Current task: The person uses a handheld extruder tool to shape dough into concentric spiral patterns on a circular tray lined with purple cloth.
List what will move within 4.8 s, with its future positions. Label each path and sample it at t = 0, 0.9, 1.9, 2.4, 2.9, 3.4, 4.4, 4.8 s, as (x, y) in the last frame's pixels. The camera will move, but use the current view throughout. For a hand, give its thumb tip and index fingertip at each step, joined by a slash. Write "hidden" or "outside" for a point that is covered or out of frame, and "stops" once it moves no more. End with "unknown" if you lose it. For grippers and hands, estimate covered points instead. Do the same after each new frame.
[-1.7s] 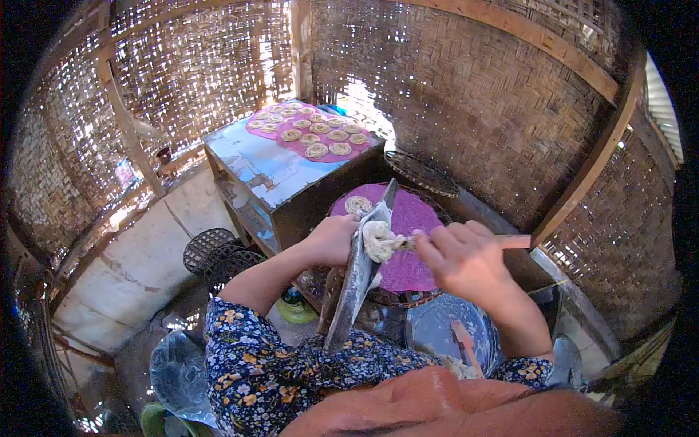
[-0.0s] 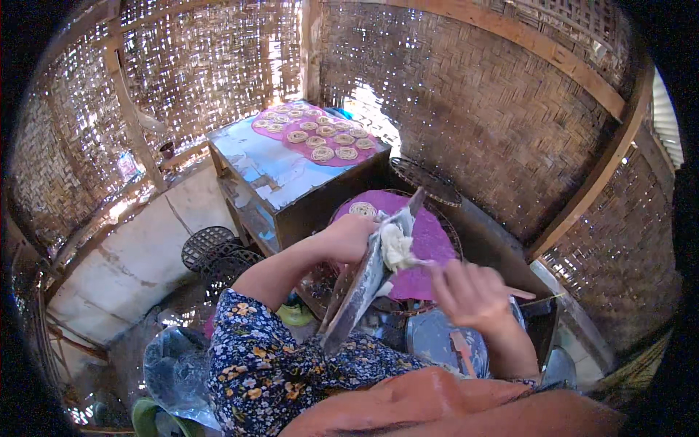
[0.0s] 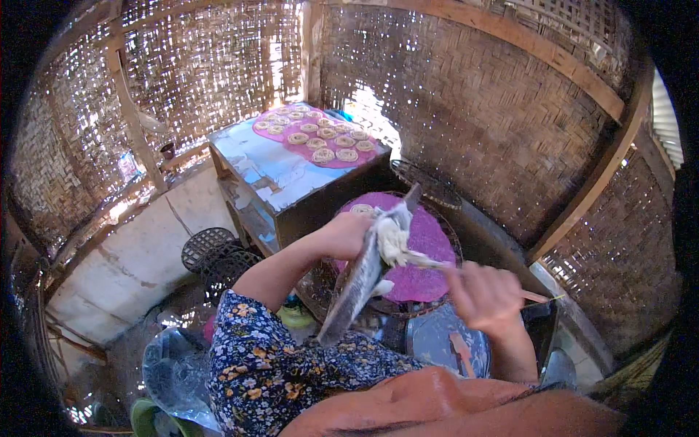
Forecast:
extruder barrel with dark wooden handles: (377, 253) (425, 238) (366, 169) (362, 242) (386, 237) (403, 253) (426, 272) (421, 276)
wooden extruder plunger with white peg: (347, 284) (424, 289) (426, 268) (469, 255) (434, 237) (451, 252) (468, 267) (453, 267)
dough knife with brown handle: (459, 273) (485, 257) (498, 350) (498, 381) stops
left hand: (383, 252)/(387, 234) (431, 241)/(436, 222) (374, 196)/(398, 175) (363, 260)/(379, 235) (381, 267)/(395, 244) (400, 273)/(409, 253) (429, 172)/(454, 170) (411, 177)/(432, 184)
right hand: (463, 282)/(460, 270) (483, 272)/(490, 268) (473, 321)/(422, 313) (454, 279)/(475, 237) (401, 293)/(438, 230) (408, 307)/(462, 246) (467, 342)/(450, 327) (467, 359)/(457, 342)

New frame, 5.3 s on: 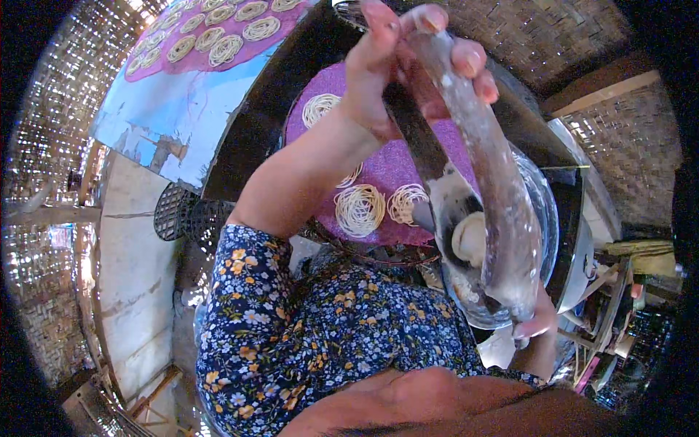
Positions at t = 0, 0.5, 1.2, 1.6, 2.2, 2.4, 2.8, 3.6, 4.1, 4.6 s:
extruder barrel with dark wooden handles: (454, 222) (449, 210) (451, 232) (463, 210) (439, 176) (432, 153) (415, 158) (410, 133) (405, 157) (402, 150)
wooden extruder plunger with white peg: (502, 205) (493, 193) (488, 221) (503, 203) (513, 172) (482, 139) (453, 137) (454, 122) (446, 147) (442, 148)
left hand: (357, 21)/(426, 25) outside (451, 176)/(457, 189) (439, 190)/(434, 195) outside outside (299, 16)/(343, 22) outside/(306, 3) (280, 3)/(330, 10) (410, 130)/(422, 138)
right hand: (521, 333)/(498, 266) (515, 322)/(499, 261) (503, 341)/(495, 283) (508, 323)/(497, 271) (527, 257)/(483, 210) (520, 214)/(475, 196) (499, 212)/(475, 196) (504, 223)/(494, 189) (493, 243)/(479, 212) (491, 243)/(476, 211)

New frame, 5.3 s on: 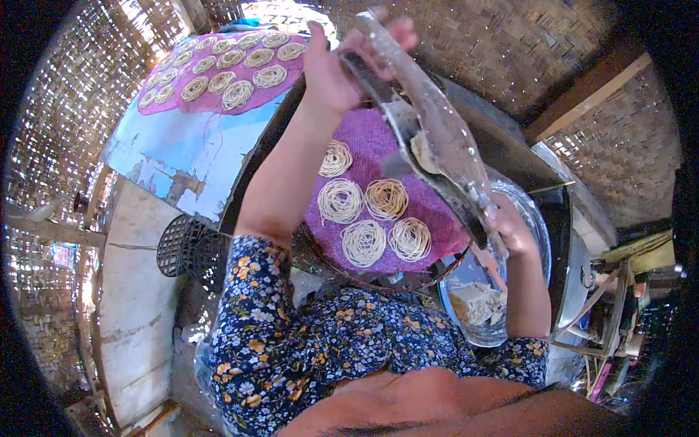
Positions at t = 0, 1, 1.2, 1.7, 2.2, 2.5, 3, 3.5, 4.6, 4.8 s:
extruder barrel with dark wooden handles: (413, 153) (376, 117) (375, 131) (368, 116) (370, 146) (369, 144) (406, 131) (455, 184) (461, 207) (467, 191)
wooden extruder plunger with white peg: (448, 142) (398, 98) (402, 117) (395, 103) (392, 131) (396, 132) (435, 120) (484, 179) (487, 201) (493, 182)
left hand: (327, 23)/(387, 25) (266, 25)/(309, 1) (263, 33)/(308, 8) (254, 27)/(297, 1) (294, 53)/(337, 50) (366, 138)/(375, 146) (385, 178)/(384, 151) (371, 36)/(436, 32) (363, 65)/(427, 56) (360, 51)/(425, 41)
right hand: (486, 214)/(463, 198) (453, 150)/(451, 161) (458, 168)/(455, 172) (448, 153)/(444, 142) (440, 175)/(437, 182) (441, 176)/(436, 184) (467, 177)/(457, 172) (520, 225)/(492, 246) (523, 238)/(516, 245) (527, 227)/(521, 220)

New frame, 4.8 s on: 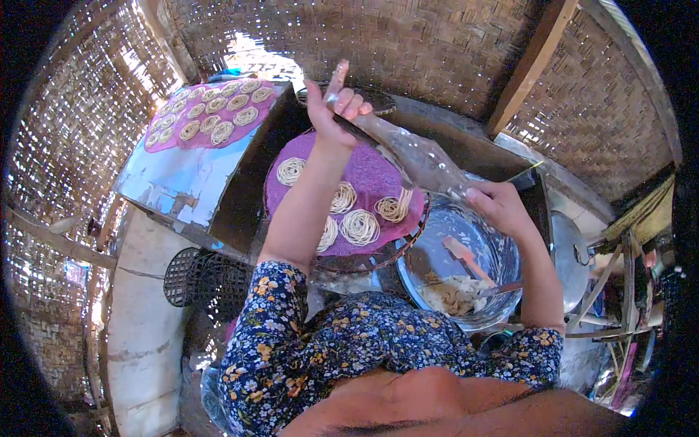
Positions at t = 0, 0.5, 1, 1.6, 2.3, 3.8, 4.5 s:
extruder barrel with dark wooden handles: (400, 173) (396, 190) (400, 188) (428, 180) (456, 189) hidden (219, 222)
wooden extruder plunger with white peg: (422, 161) (416, 182) (420, 182) (444, 169) (472, 181) (409, 186) (332, 236)
dough knife with brown handle: (496, 290) (496, 290) (496, 290) (496, 290) hidden (495, 269) (509, 308)
left hand: (300, 83)/(343, 65) (305, 96)/(353, 81) (405, 154)/(416, 171) (397, 185)/(390, 182) (452, 190)/(446, 178) (371, 136)/(395, 116) (247, 186)/(255, 152)
right hand: (469, 195)/(469, 194) (460, 215)/(456, 213) (463, 219)/(464, 226) (474, 212)/(471, 216) (475, 169)/(489, 153) (476, 269)/(480, 266) (503, 308)/(504, 310)

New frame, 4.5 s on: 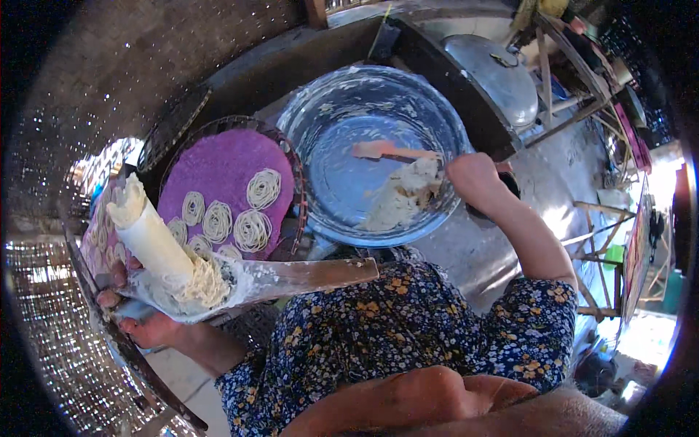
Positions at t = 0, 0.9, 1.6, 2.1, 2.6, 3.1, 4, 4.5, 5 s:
extruder barrel with dark wooden handles: (133, 366) (112, 359) (250, 222) (256, 178) (275, 164) (238, 112) (266, 70) (231, 82) (108, 179)
wooden extruder plunger with white peg: (208, 284) (189, 294) (206, 142) (236, 179) (256, 205) (294, 162) (319, 140) (290, 123) (221, 191)
dough knife with brown handle: (464, 172) (426, 208) (395, 142) (385, 178) (451, 109) (442, 72) (393, 134) (404, 143) (423, 189)
left hand: (122, 327)/(105, 301) (121, 350)/(97, 320) (264, 222)/(237, 157) (279, 179)/(265, 133) (283, 170)/(268, 136) (258, 109)/(259, 81) (287, 78)/(276, 56) (227, 71)/(233, 56) (141, 191)/(134, 151)
right hand: (457, 177)/(460, 177) (421, 211)/(425, 208) (415, 155)/(393, 138) (331, 212)/(310, 211) (419, 164)/(444, 139) (448, 112)/(458, 93) (390, 153)/(404, 137) (408, 158)/(417, 148) (344, 196)/(338, 176)

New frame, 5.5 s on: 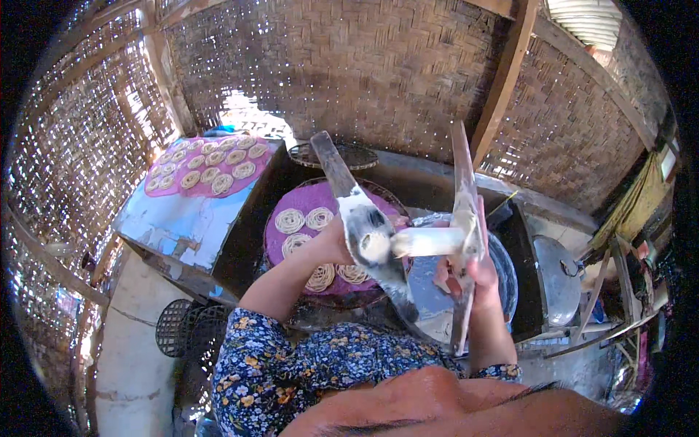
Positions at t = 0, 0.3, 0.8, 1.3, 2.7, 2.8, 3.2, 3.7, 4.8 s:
extruder barrel with dark wooden handles: (371, 240) (370, 238) (310, 250) (248, 295) (366, 233) (362, 232) (357, 239) (347, 230) (365, 244)
wooden extruder plunger with white peg: (467, 240) (441, 235) (344, 234) (209, 298) (394, 211) (387, 212) (373, 220) (367, 213) (393, 235)
left hand: (377, 255)/(385, 226) (372, 267)/(376, 224) (348, 277)/(341, 241) (223, 245)/(243, 247) (300, 143)/(330, 136) (295, 149)/(324, 148) (284, 161)/(306, 168) (257, 152)/(286, 159) (311, 174)/(340, 181)
right hand: (481, 267)/(455, 216) (419, 288)/(456, 220) (351, 301)/(354, 241) (417, 239)/(418, 240) (439, 241)/(414, 250) (429, 241)/(407, 253) (423, 257)/(406, 263) (422, 264)/(409, 258) (433, 283)/(421, 266)

